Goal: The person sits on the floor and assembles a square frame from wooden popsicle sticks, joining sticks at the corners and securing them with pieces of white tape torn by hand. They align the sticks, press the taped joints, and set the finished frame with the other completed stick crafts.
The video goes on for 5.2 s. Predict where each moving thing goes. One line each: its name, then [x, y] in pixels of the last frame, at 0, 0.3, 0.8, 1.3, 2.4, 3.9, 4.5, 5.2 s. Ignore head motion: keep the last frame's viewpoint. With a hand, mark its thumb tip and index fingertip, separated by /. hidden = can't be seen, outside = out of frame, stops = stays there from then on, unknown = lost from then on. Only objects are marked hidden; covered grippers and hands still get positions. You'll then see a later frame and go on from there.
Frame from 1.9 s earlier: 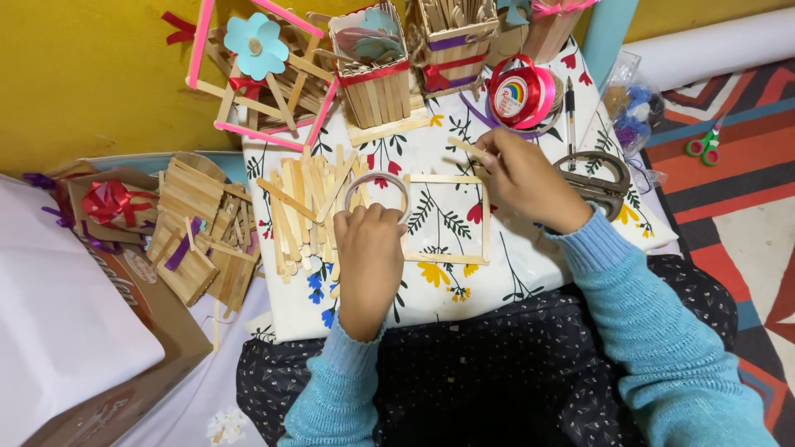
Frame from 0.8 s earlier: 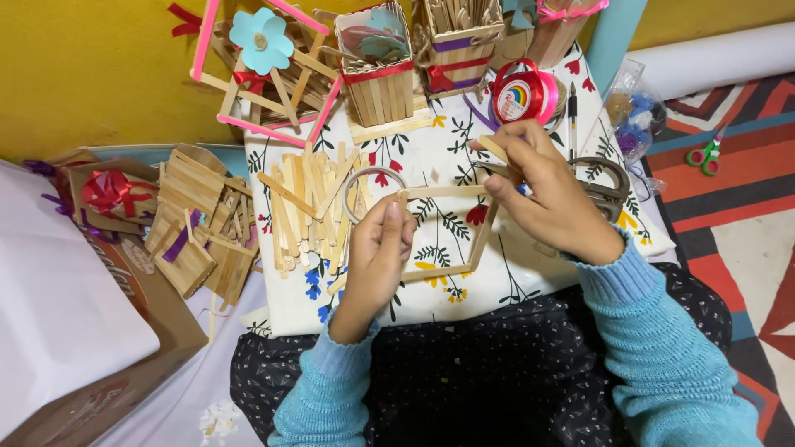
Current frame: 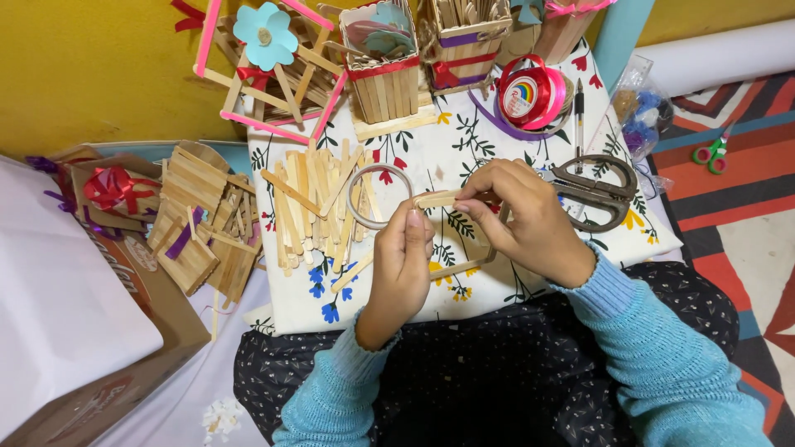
square popsicle stick frame: [448, 236] [450, 237] [457, 227] [456, 224] [475, 219] [480, 230] [487, 202] [488, 203]
wooden popsicle stick: [447, 197] [449, 197] [452, 193] [449, 192] [478, 215] [489, 225] [484, 186] [475, 164]
left hand: [408, 212]/[443, 205] [411, 212]/[444, 198] [386, 214]/[426, 217] [387, 217]/[426, 215] [417, 253]/[411, 233] [465, 261]/[452, 253] [439, 231]/[446, 206] [408, 225]/[405, 224]
right hand: [462, 198]/[467, 199] [464, 197]/[465, 201] [515, 176]/[517, 160] [508, 180]/[511, 173] [562, 180]/[527, 186] [560, 165]/[528, 173] [541, 139]/[521, 133] [515, 170]/[516, 138]

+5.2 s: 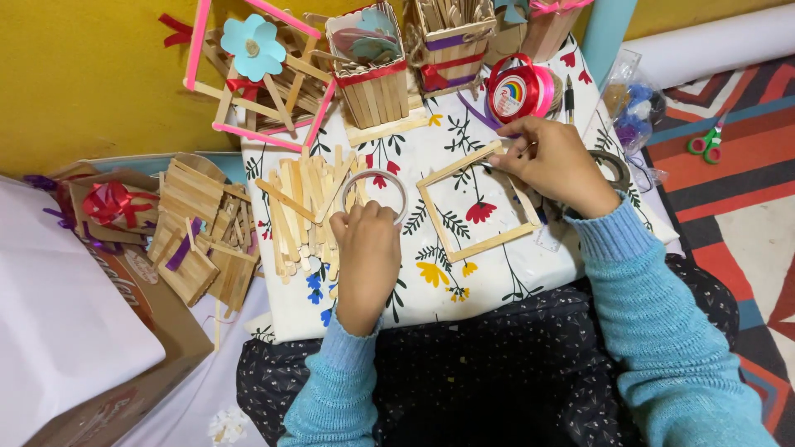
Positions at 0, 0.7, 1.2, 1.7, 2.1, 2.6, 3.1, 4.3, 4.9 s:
square popsicle stick frame: [478, 201] [430, 217] stops
white tape roll: [374, 201] [422, 196] [339, 182] [365, 192] [384, 190] [386, 184] [385, 184] [418, 193] [427, 206]
large dark-handled scissors: [584, 183] [584, 183] [584, 183] [584, 183] [584, 183] [584, 183] [584, 183] [584, 183] [547, 190]
wooden popsicle stick: hidden hidden hidden [435, 214] [430, 212] [434, 212] [425, 210] [476, 253] [476, 253]
left hand: [398, 226]/[395, 225] [440, 230]/[440, 195] [362, 204]/[353, 174] [415, 209]/[400, 184] [426, 214]/[421, 214] [427, 211]/[426, 217] [418, 207]/[417, 215] [429, 222]/[424, 183] [434, 221]/[432, 194]
right hand: [502, 168]/[501, 135] [453, 201]/[448, 197] [438, 250]/[461, 245] [447, 220]/[439, 214] [442, 219]/[434, 208] [447, 205]/[436, 209] [460, 206]/[454, 169] [500, 184]/[496, 166] [547, 205]/[561, 183]

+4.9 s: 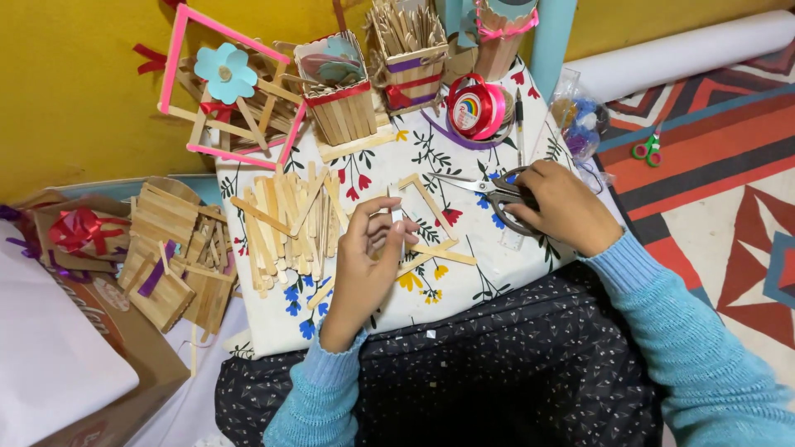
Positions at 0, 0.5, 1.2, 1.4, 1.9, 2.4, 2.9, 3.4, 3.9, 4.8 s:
white tape roll: [395, 214] [407, 224] [413, 230] [414, 231] [423, 239] [421, 229] [408, 210] [404, 224] [315, 207] [315, 216]
large dark-handled scissors: [503, 192] [523, 217] [525, 225] [520, 230] [518, 230] [517, 213] [499, 197] [486, 202] stops
wooden popsicle stick: [442, 253] [442, 253] [442, 253] [442, 253] [442, 253] [442, 253] [442, 253] [442, 253] [414, 247] [389, 202]
left hand: [403, 228]/[400, 203] [418, 238]/[411, 198] [423, 244]/[419, 208] [425, 245]/[423, 210] [433, 250]/[435, 216] [425, 241]/[408, 195] [416, 234]/[402, 195] [413, 238]/[403, 196] [347, 226]/[349, 191] [378, 214]/[376, 203]
right hand: [511, 208]/[522, 187] [515, 250]/[535, 215] [523, 267]/[544, 234] [517, 269]/[532, 240] [516, 266]/[531, 242] [518, 243]/[528, 206] [510, 215]/[517, 191] [418, 207]/[414, 204] [424, 260]/[413, 234] [422, 188]/[425, 184]

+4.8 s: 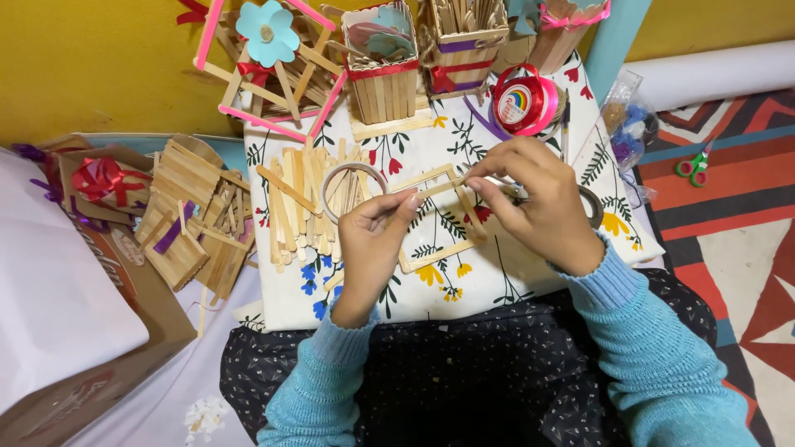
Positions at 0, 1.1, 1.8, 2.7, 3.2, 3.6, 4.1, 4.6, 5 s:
white tape roll: [354, 194] [354, 194] [354, 194] [354, 194] [378, 182] [431, 190] [433, 196] [461, 216] [465, 220]
large dark-handled scissors: [553, 199] [553, 199] [553, 199] [553, 199] [553, 199] [553, 199] [544, 199] [559, 197] [587, 232]
wooden popsicle stick: [435, 190] [452, 210] [449, 210] [445, 199] [485, 229] stops
left hand: [418, 200]/[415, 188] [445, 218]/[451, 205] [444, 217]/[449, 206] [413, 198]/[421, 190] [396, 213]/[396, 213] [451, 238]/[443, 218] [445, 218]/[438, 183] [461, 228]/[458, 189] [466, 238]/[465, 197]
right hand: [471, 179]/[475, 175] [460, 212]/[469, 210] [457, 212]/[466, 211] [462, 199]/[466, 210] [437, 207]/[437, 190] [446, 217]/[446, 203] [558, 214]/[555, 191] [565, 221]/[593, 199] [569, 276]/[596, 249]

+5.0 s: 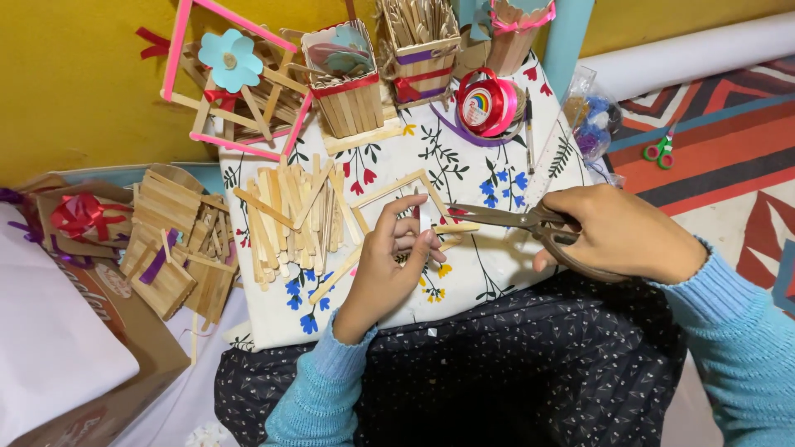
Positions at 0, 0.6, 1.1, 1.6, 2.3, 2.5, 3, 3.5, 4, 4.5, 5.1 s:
white tape roll: [422, 220] [419, 219] [424, 222] [426, 222] [426, 214] [427, 214] [423, 218] [339, 200] [321, 208] stops
large dark-handled scissors: [537, 221] [529, 217] [519, 217] [519, 217] [515, 192] stops
wooden popsicle stick: [446, 228] [446, 228] [446, 228] [446, 228] [446, 228] [446, 228] [446, 228] [431, 230] [429, 216] [392, 209] [412, 205]
left hand: [429, 238]/[425, 199] [428, 238]/[425, 198] [431, 243]/[436, 202] [433, 240]/[435, 198] [428, 236]/[418, 190] [427, 238]/[421, 190] [426, 237]/[424, 189] [373, 215]/[365, 169] [417, 240]/[419, 211] [390, 215]/[396, 215] [393, 218]/[393, 211]
right hand: [532, 265]/[556, 237] [525, 258]/[544, 223] [515, 259]/[541, 224] [513, 254]/[534, 216] [529, 213]/[531, 183] [509, 201]/[505, 189] [426, 197]/[426, 186] [463, 220]/[456, 191] [462, 216]/[450, 190] [421, 219]/[414, 159] [415, 222]/[419, 223]

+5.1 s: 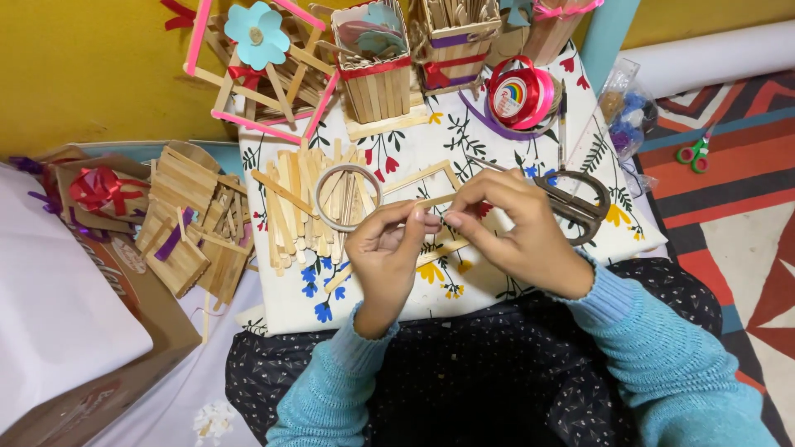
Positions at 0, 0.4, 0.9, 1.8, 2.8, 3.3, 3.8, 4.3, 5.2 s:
wooden popsicle stick: [445, 199] [466, 184] [463, 178] [439, 194] [392, 206] [396, 220] [398, 224] [395, 224] [387, 225]
left hand: [423, 212]/[423, 203] [431, 219]/[433, 210] [437, 220]/[435, 211] [383, 204]/[383, 208] [437, 216]/[431, 209] [439, 217]/[434, 216] [440, 220]/[438, 219] [440, 220]/[437, 219] [424, 217]/[423, 216]
right hand: [448, 217]/[452, 218] [448, 208]/[445, 211] [445, 210]/[444, 211] [491, 170]/[491, 139] [455, 209]/[448, 220] [458, 212]/[452, 201] [457, 215]/[453, 205] [460, 218]/[457, 207] [450, 201]/[455, 195]

